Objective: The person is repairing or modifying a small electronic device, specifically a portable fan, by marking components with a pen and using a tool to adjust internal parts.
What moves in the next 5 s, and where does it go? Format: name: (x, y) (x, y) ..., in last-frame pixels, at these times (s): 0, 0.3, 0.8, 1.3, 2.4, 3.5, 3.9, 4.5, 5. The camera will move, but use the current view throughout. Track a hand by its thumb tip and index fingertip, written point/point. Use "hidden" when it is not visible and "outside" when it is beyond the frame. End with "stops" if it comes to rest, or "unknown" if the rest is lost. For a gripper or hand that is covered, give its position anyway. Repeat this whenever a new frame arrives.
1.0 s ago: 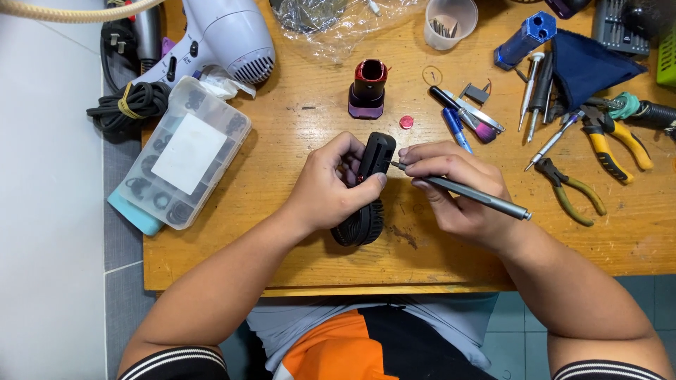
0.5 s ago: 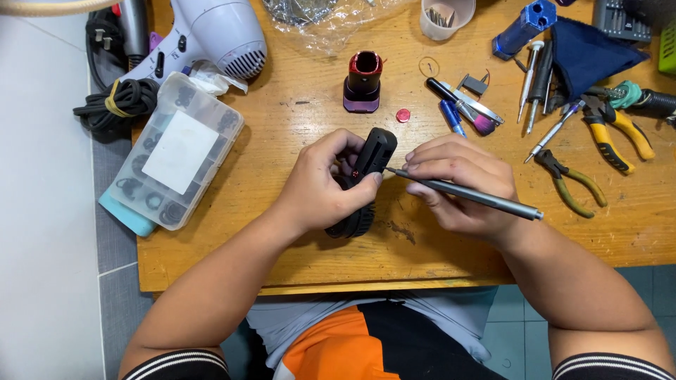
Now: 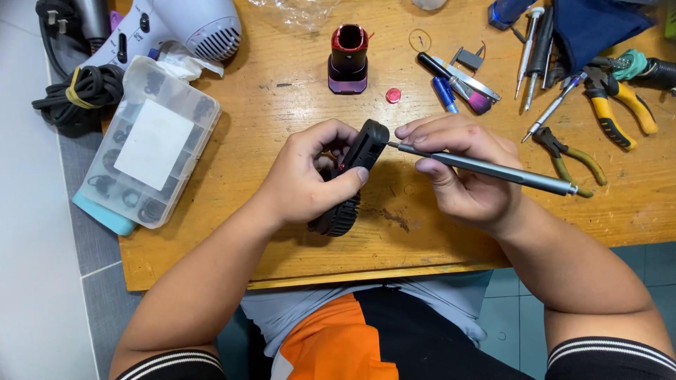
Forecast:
gray pen-style screwdriver: (486, 169) (487, 169) (491, 156) (491, 151) (505, 147) stops
left hand: (361, 176)/(362, 152) (362, 178)/(362, 154) (360, 176)/(358, 151) (362, 178)/(360, 147) (361, 180)/(367, 146) (364, 187)/(369, 150) (364, 188)/(370, 152) stops
right hand: (416, 159)/(415, 148) (411, 158)/(415, 148) (411, 154)/(416, 146) (411, 158)/(414, 150) (429, 151)/(426, 145) (419, 155)/(427, 152) (421, 153)/(425, 153) (421, 161)/(420, 154) (418, 160)/(415, 154)

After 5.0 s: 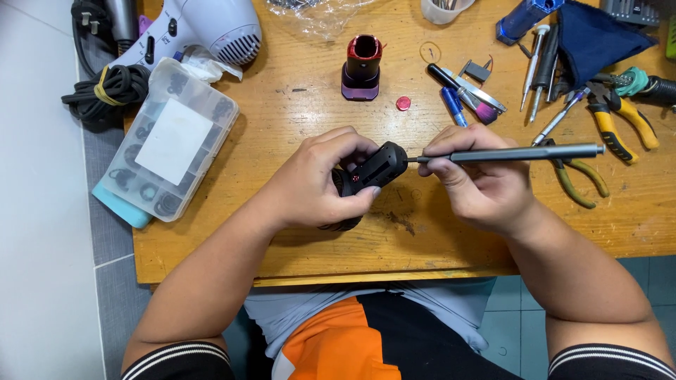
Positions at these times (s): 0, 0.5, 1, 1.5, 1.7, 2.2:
gray pen-style screwdriver: (508, 154) (511, 155) (507, 150) (512, 162) (479, 184) (465, 189)
left hand: (372, 193)/(378, 158) (373, 196)/(382, 164) (372, 199)/(380, 171) (373, 183)/(377, 157) (377, 171)/(376, 147) (382, 173)/(378, 144)
right hand: (426, 163)/(424, 158) (427, 167)/(425, 162) (432, 166)/(424, 162) (432, 159)/(431, 151) (409, 169)/(411, 160) (400, 169)/(400, 163)

